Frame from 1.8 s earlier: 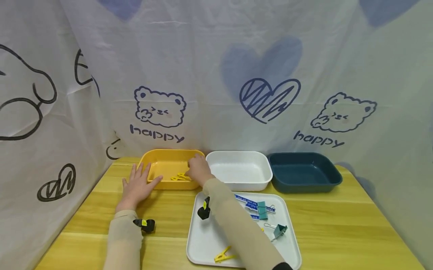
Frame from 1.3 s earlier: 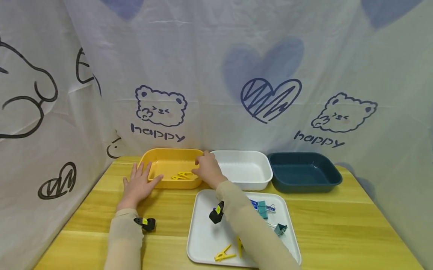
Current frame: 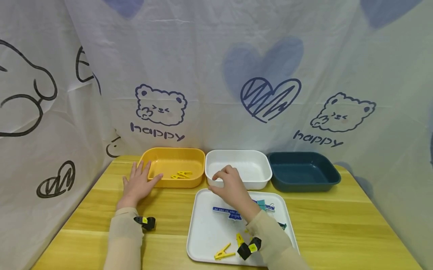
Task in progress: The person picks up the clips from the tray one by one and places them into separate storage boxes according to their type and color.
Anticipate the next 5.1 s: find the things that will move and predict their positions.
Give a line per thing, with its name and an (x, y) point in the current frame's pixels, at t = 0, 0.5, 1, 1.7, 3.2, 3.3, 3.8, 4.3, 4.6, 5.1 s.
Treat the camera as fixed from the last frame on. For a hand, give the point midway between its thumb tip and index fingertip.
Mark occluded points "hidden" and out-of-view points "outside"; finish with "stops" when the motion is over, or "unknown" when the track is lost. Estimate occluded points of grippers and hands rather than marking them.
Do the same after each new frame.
yellow clothespin: hidden (255, 233) (255, 233) (255, 233) (256, 231) (255, 230) (254, 227) (250, 222) (242, 216) (228, 205)
right hand: (210, 182) (220, 193) (234, 202) (245, 217) (252, 227) (252, 227) (250, 224) (247, 220) (241, 213) (227, 203)

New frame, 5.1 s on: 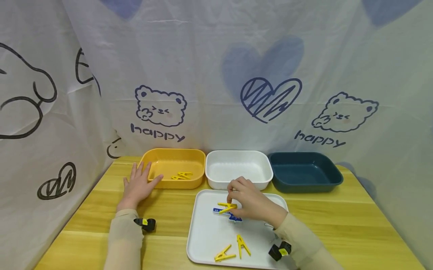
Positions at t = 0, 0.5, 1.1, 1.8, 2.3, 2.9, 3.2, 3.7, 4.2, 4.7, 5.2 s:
yellow clothespin: (228, 207) (219, 194) (207, 182) (194, 172) (191, 167) (188, 165) (187, 165) (188, 166) (188, 168) stops
right hand: (227, 204) (218, 193) (208, 181) (194, 172) (191, 168) stops

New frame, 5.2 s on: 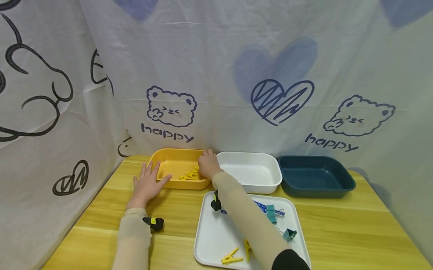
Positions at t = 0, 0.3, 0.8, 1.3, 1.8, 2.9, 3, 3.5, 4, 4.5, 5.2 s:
right hand: (199, 167) (198, 166) (198, 163) (205, 163) (215, 168) (235, 188) (237, 190) (240, 204) (244, 223) (245, 234) (245, 237)

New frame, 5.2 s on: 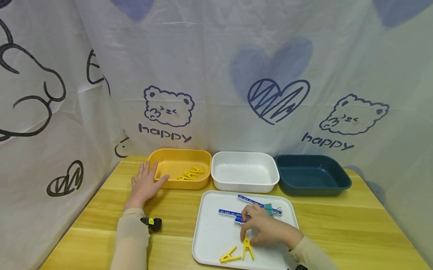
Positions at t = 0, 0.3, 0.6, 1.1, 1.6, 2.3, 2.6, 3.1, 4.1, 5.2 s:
yellow clothespin: (247, 248) (247, 247) (247, 246) (248, 245) (249, 237) (239, 226) (233, 220) (220, 211) (200, 183) (192, 170)
right hand: (243, 236) (244, 236) (245, 237) (246, 236) (247, 230) (240, 221) (234, 217) (222, 209) (202, 185) (192, 171)

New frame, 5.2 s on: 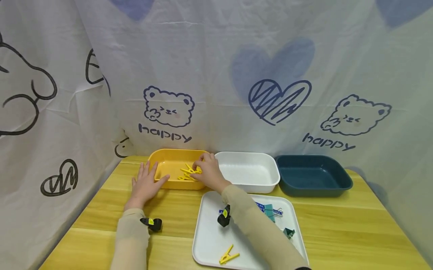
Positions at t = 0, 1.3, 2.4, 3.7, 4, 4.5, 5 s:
yellow clothespin: (192, 171) (184, 165) stops
right hand: (192, 172) (187, 166) (188, 167) (187, 162) (189, 161) (197, 161) (204, 168)

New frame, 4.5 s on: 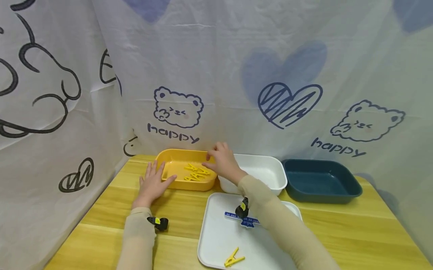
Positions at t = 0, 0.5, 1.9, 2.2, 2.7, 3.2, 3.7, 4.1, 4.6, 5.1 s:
yellow clothespin: (233, 259) (233, 259) (233, 259) (233, 259) (233, 259) (233, 260) (233, 259) (232, 256) (230, 246) (224, 229)
right hand: (204, 162) (212, 170) (236, 227) (236, 237) (235, 247) (236, 250) (236, 250) (236, 247) (234, 239) (228, 223)

